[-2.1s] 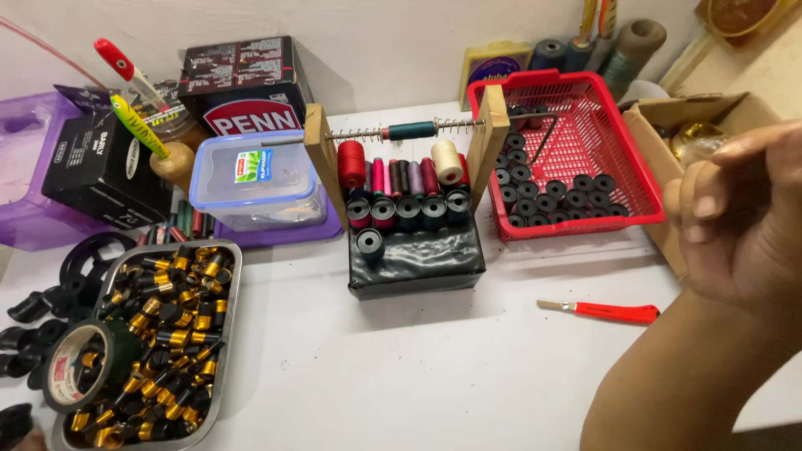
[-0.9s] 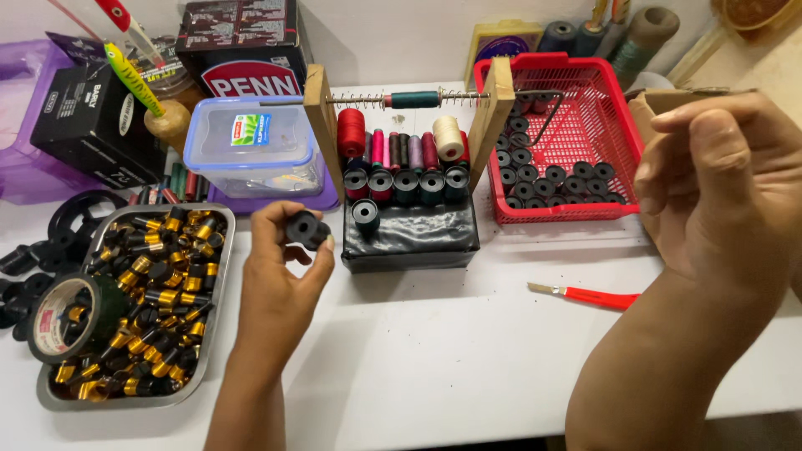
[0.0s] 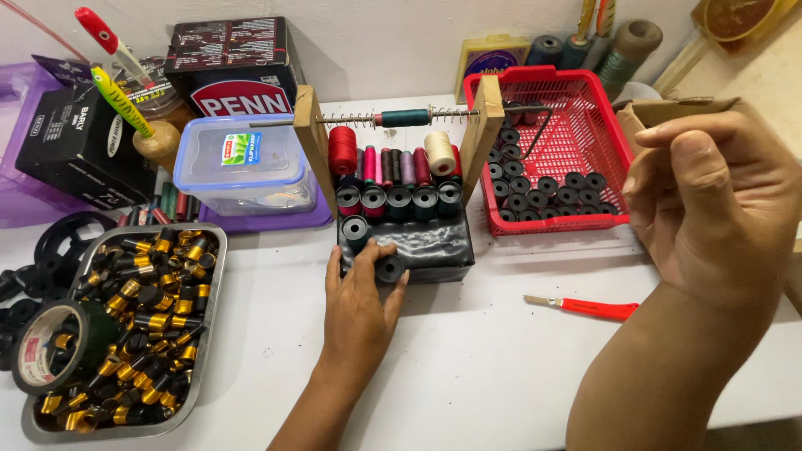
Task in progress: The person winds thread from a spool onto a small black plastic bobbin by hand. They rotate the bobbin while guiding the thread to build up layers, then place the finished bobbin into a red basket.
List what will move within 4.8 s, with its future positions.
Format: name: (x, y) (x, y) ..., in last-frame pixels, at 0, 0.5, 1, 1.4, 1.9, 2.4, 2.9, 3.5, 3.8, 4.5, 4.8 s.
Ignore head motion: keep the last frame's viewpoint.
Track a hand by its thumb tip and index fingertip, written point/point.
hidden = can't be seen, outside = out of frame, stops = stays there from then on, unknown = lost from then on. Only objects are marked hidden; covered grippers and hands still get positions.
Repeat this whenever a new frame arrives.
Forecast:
small black plastic bobbin: (388, 268) (383, 258) (352, 188) (383, 207) (402, 247) (405, 253) (415, 249) (423, 239) (494, 193) (499, 188) (482, 193)
left hand: (403, 276)/(385, 249) (400, 267)/(382, 244) (349, 193)/(336, 166) (389, 223)/(371, 191) (405, 249)/(408, 233) (408, 251)/(408, 249) (395, 238)/(412, 241) (401, 233)/(424, 240) (383, 194)/(388, 194) (420, 191)/(420, 191) (419, 184)/(424, 191)
right hand: (688, 130)/(652, 142) (687, 135)/(655, 144) (460, 167)/(448, 157) (403, 187)/(383, 172) (420, 222)/(409, 235) (428, 232)/(422, 249) (444, 231)/(412, 232) (441, 228)/(422, 222) (513, 201)/(506, 184) (511, 200)/(518, 170) (489, 208)/(490, 177)

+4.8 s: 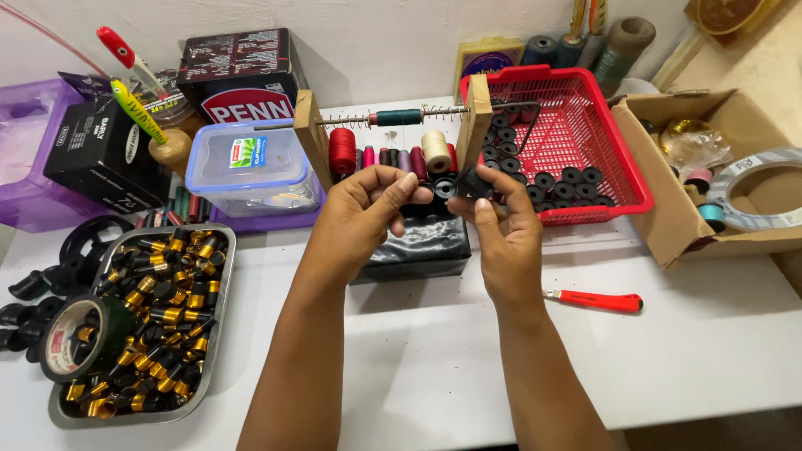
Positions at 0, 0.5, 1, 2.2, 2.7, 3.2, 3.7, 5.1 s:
small black plastic bobbin: (475, 185) (439, 211) (433, 222) (426, 225) (426, 226) (426, 228) (428, 225) (435, 232)
left hand: (412, 177)/(418, 184) (429, 187)/(431, 181) (429, 179)/(433, 179) stops
right hand: (482, 200)/(481, 169) (454, 211)/(438, 192) (454, 218)/(434, 201) (450, 223)/(427, 210) (448, 227)/(429, 214) (445, 226)/(426, 214) (447, 223)/(427, 208) (435, 238)/(440, 215)

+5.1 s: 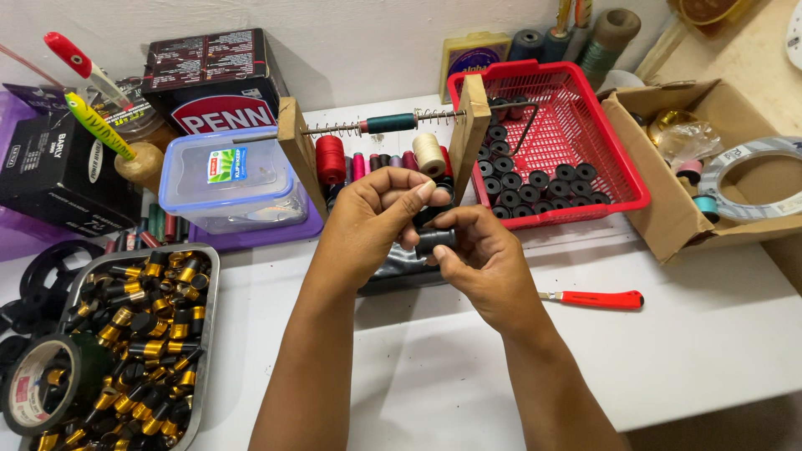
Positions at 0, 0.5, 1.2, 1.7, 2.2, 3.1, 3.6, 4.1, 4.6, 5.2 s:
small black plastic bobbin: (436, 243) (438, 249) (457, 256) (493, 213) (459, 221) (434, 257) (466, 252) (484, 222) (460, 229) (446, 253)
left hand: (428, 186)/(430, 184) (377, 176)/(388, 152) (435, 237)/(447, 198) (471, 282)/(473, 257) (459, 261)/(460, 262) (430, 221)/(429, 223) (437, 237)/(438, 243) (474, 282)/(449, 290) (457, 277)/(445, 290) (430, 238)/(425, 241)
right hand: (437, 249)/(440, 224) (439, 259)/(443, 235) (458, 270)/(472, 241) (501, 223)/(509, 201) (463, 231)/(470, 210) (439, 271)/(446, 244) (474, 265)/(487, 240) (491, 235)/(507, 214) (467, 239)/(476, 221) (438, 264)/(445, 241)

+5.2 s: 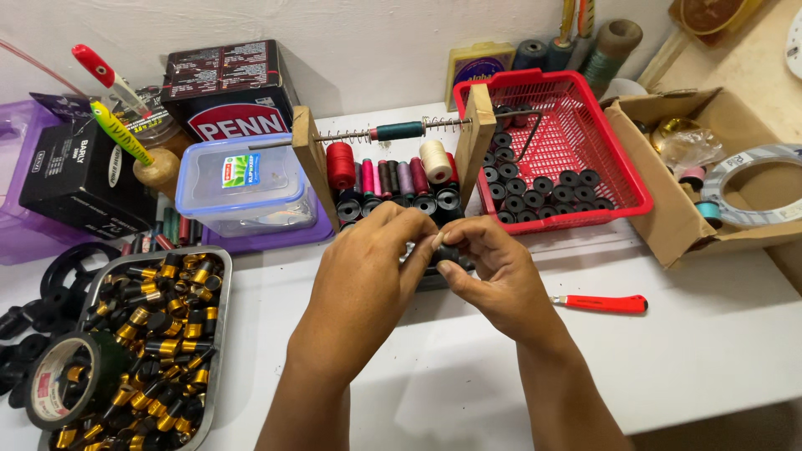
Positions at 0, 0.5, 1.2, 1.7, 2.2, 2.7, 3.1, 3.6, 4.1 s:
small black plastic bobbin: (451, 257) (455, 255) (462, 213) (477, 224) (481, 222) (456, 214) (451, 245) (509, 237) (481, 190)
left hand: (436, 241)/(431, 245) (437, 228)/(432, 244) (446, 191)/(452, 202) (466, 203)/(469, 211) (472, 203)/(473, 215) (445, 197)/(441, 211) (440, 208)/(435, 219) (456, 237)/(460, 216) (449, 256)/(439, 258)
right hand: (443, 267)/(450, 245) (445, 266)/(453, 240) (436, 230)/(483, 189) (454, 215)/(488, 192) (463, 217)/(494, 191) (478, 225)/(457, 188) (466, 257)/(452, 227) (539, 237)/(517, 208) (495, 185)/(498, 177)

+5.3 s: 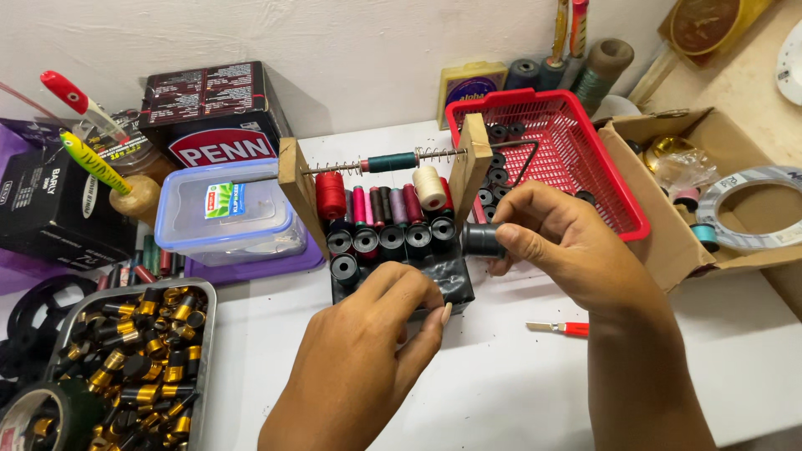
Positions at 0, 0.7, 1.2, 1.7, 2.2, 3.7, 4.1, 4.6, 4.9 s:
small black plastic bobbin: (484, 241) (468, 286) (483, 328) (528, 340) (534, 250) (486, 233) (460, 267) (452, 277) (449, 278)
left hand: (439, 317)/(432, 318) (426, 275)/(423, 274) (440, 270)/(434, 268) (447, 316)/(451, 228) (460, 339)/(459, 257) (453, 323)/(446, 322) (428, 298)/(424, 297) (410, 263)/(410, 263) (411, 252)/(408, 253)
right hand: (499, 231)/(499, 227) (482, 290)/(484, 274) (498, 343)/(498, 315) (557, 352)/(541, 315) (568, 244)/(553, 230) (501, 221)/(498, 217) (471, 267)/(469, 253) (462, 295)/(465, 271) (464, 297)/(455, 269)

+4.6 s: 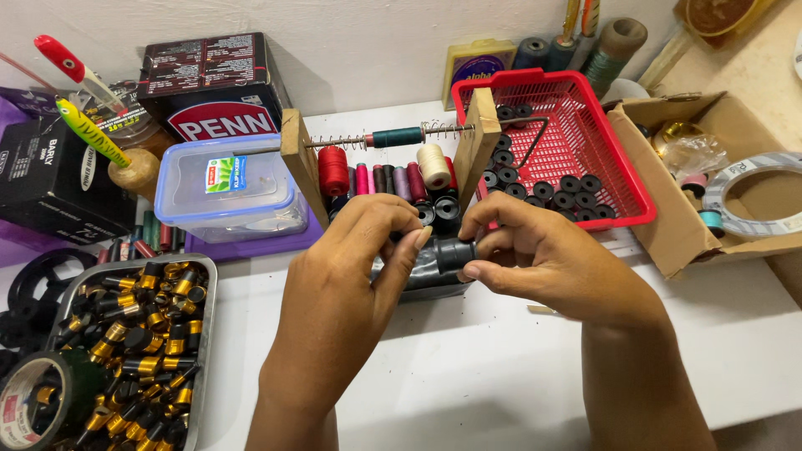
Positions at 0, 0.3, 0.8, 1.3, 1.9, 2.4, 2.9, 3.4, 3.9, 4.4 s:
small black plastic bobbin: (456, 254) (454, 255) (458, 264) (482, 303) (530, 271) (537, 219) (519, 215) (488, 237) (472, 263) (466, 284)
left hand: (416, 235)/(415, 236) (416, 225)/(413, 226) (417, 221)/(411, 222) (427, 233)/(421, 235) (443, 268)/(446, 213) (470, 310)/(468, 272) (468, 321)/(465, 316) (455, 302)/(451, 304) (432, 259)/(428, 259) (430, 235)/(426, 232)
right hand: (466, 272)/(470, 249) (468, 274)/(460, 245) (473, 283)/(463, 259) (504, 326)/(480, 285) (560, 293)/(556, 253) (567, 226)/(569, 197) (540, 225)/(539, 202) (500, 249)/(500, 229) (478, 283)/(484, 258) (474, 308)/(480, 278)

